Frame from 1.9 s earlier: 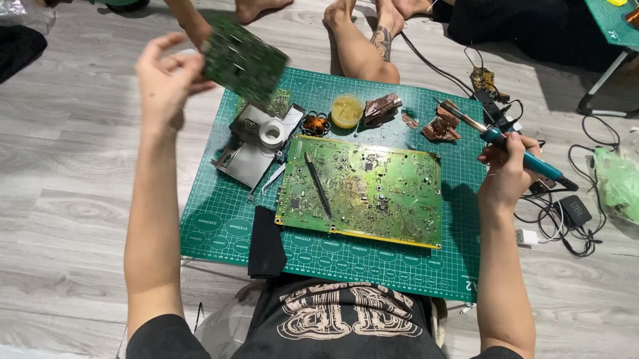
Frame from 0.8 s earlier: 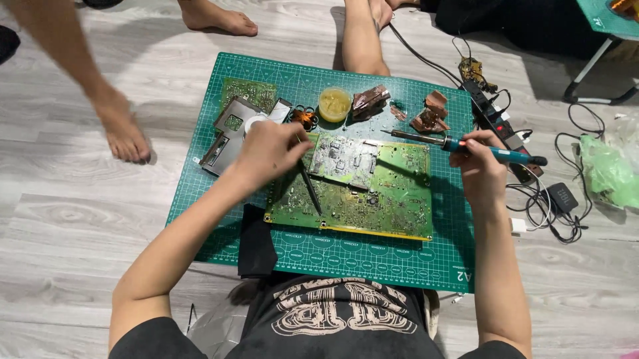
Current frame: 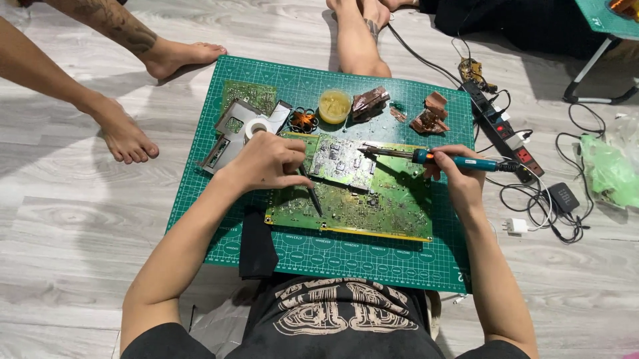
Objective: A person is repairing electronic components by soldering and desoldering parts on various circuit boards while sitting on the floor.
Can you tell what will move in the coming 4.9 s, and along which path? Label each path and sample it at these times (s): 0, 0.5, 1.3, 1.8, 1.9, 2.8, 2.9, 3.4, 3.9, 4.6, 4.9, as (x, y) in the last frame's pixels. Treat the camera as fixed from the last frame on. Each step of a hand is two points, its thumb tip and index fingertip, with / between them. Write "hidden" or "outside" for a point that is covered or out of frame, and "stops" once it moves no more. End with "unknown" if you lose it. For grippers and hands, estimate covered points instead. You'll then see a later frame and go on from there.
left hand: (314, 184)/(284, 174) (307, 183)/(309, 176) (307, 197)/(306, 180) stops

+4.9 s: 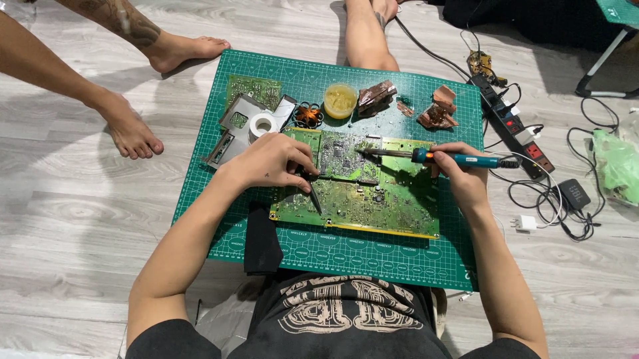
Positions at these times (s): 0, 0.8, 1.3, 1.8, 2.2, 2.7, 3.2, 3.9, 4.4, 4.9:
small dark green circuit board: (350, 159) (351, 157) (351, 154) (351, 145) (306, 64) (302, 85) (294, 107) (306, 113) (347, 158) (348, 155)
teal soldering iron: (428, 156) (449, 147) (475, 147) (501, 139) (511, 139) (509, 137) (506, 136) (501, 134) (511, 137) (480, 147)
left hand: (311, 192)/(312, 174) (325, 181)/(331, 118) (324, 178)/(334, 112) (327, 167)/(316, 91) (268, 102)/(300, 90) (258, 133)/(319, 114) (261, 151)/(321, 111) (258, 155)/(327, 122) (321, 185)/(333, 120) (320, 182)/(331, 112)
right hand: (435, 153)/(430, 149) (462, 144)/(456, 142) (493, 140)/(491, 142) (526, 139)/(517, 139) (534, 139)/(524, 137) (532, 136)/(522, 135) (531, 137)/(522, 136) (526, 134)/(518, 135) (535, 136)/(525, 136) (507, 140)/(499, 142)

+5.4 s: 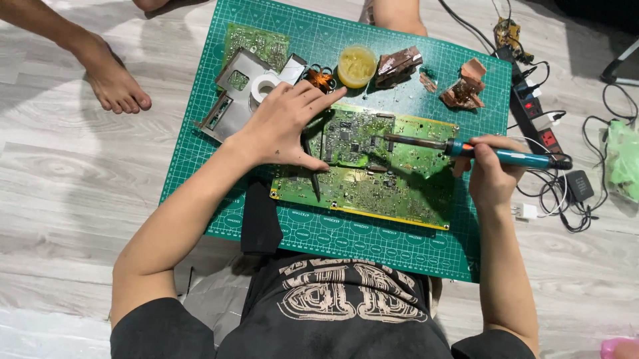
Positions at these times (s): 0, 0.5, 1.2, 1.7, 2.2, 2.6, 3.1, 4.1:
teal soldering iron: (461, 149) (446, 143) (442, 144) (433, 144) (415, 146) (413, 147) (451, 139) (412, 148)
left hand: (327, 168)/(343, 86) (326, 166)/(345, 88) (318, 128)/(320, 105) (311, 108)/(299, 111) (303, 99)/(283, 111) (294, 106)/(274, 123) (306, 134)/(331, 123) (299, 97)/(298, 96)
right hand: (479, 147)/(476, 143) (468, 142)/(457, 137) (461, 145)/(453, 139) (455, 145)/(446, 139) (430, 151)/(422, 141) (429, 154)/(421, 142) (469, 144)/(463, 135) (425, 157)/(420, 145)

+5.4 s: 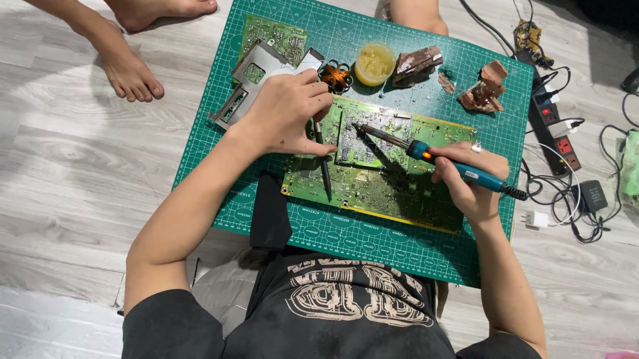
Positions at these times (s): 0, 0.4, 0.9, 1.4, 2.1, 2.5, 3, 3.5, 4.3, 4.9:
small dark green circuit board: (374, 141) (374, 141) (374, 141) (374, 141) (382, 139) (384, 140) (393, 141) (405, 136) (284, 19) (293, 48)
teal soldering iron: (425, 153) (441, 154) (482, 147) (481, 147) (507, 138) (517, 135) (525, 135) (522, 137) stops
left hand: (337, 142)/(313, 117) (335, 146)/(308, 118) (327, 147)/(313, 118) (328, 148)/(309, 123) (343, 166)/(369, 91) (343, 161)/(367, 87) (352, 163)/(361, 93) (353, 163)/(349, 79) (279, 42)/outside (281, 80)/outside
right hand: (439, 157)/(432, 151) (457, 157)/(448, 151) (505, 149)/(495, 146) (503, 150)/(493, 145) (537, 142)/(525, 138) (548, 143)/(535, 134) (557, 145)/(543, 134) (553, 146)/(540, 135) (553, 148)/(541, 138) (548, 146)/(536, 137)

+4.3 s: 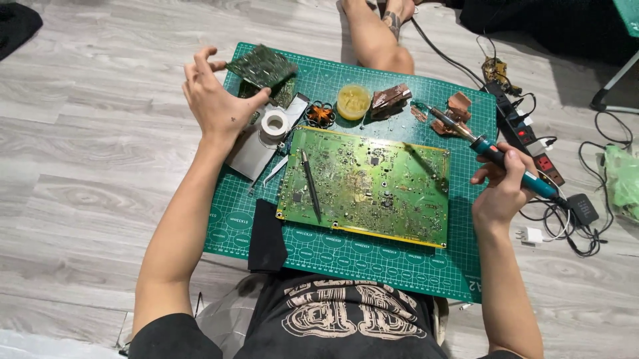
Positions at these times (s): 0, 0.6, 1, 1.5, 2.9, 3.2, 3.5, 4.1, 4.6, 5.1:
small dark green circuit board: (263, 69) (271, 90) stops
black tweezers: (310, 184) (310, 184) (310, 184) (310, 184) (323, 156) (318, 137) (316, 141) (319, 137) (322, 133) (326, 149)
left hand: (265, 86)/(217, 47) (269, 117)/(238, 50) (269, 102)/(226, 40) (297, 109)/(293, 117) (321, 157)/(325, 156) (322, 146)/(324, 137) (322, 153)/(321, 146) (323, 156)/(321, 145) (322, 152)/(327, 137) (315, 166)/(336, 137)
right hand: (514, 154)/(504, 147) (510, 153)/(499, 146) (514, 155)/(504, 150) (514, 160)/(504, 158) (510, 156)/(495, 153) (507, 154)/(493, 151) (507, 154)/(493, 152) (504, 156)/(492, 156) (507, 156)/(493, 156) (511, 155)/(499, 157)

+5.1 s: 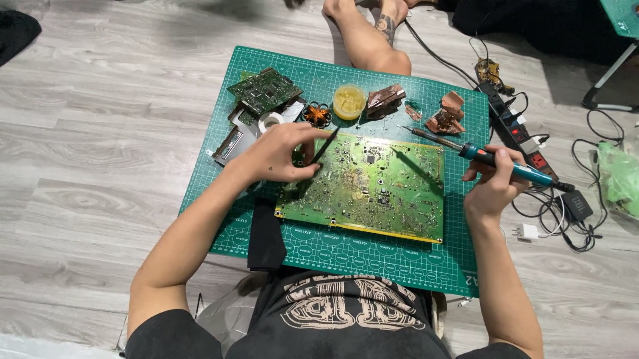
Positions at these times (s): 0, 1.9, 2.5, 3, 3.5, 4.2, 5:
black tweezers: (323, 148) (322, 162) stops

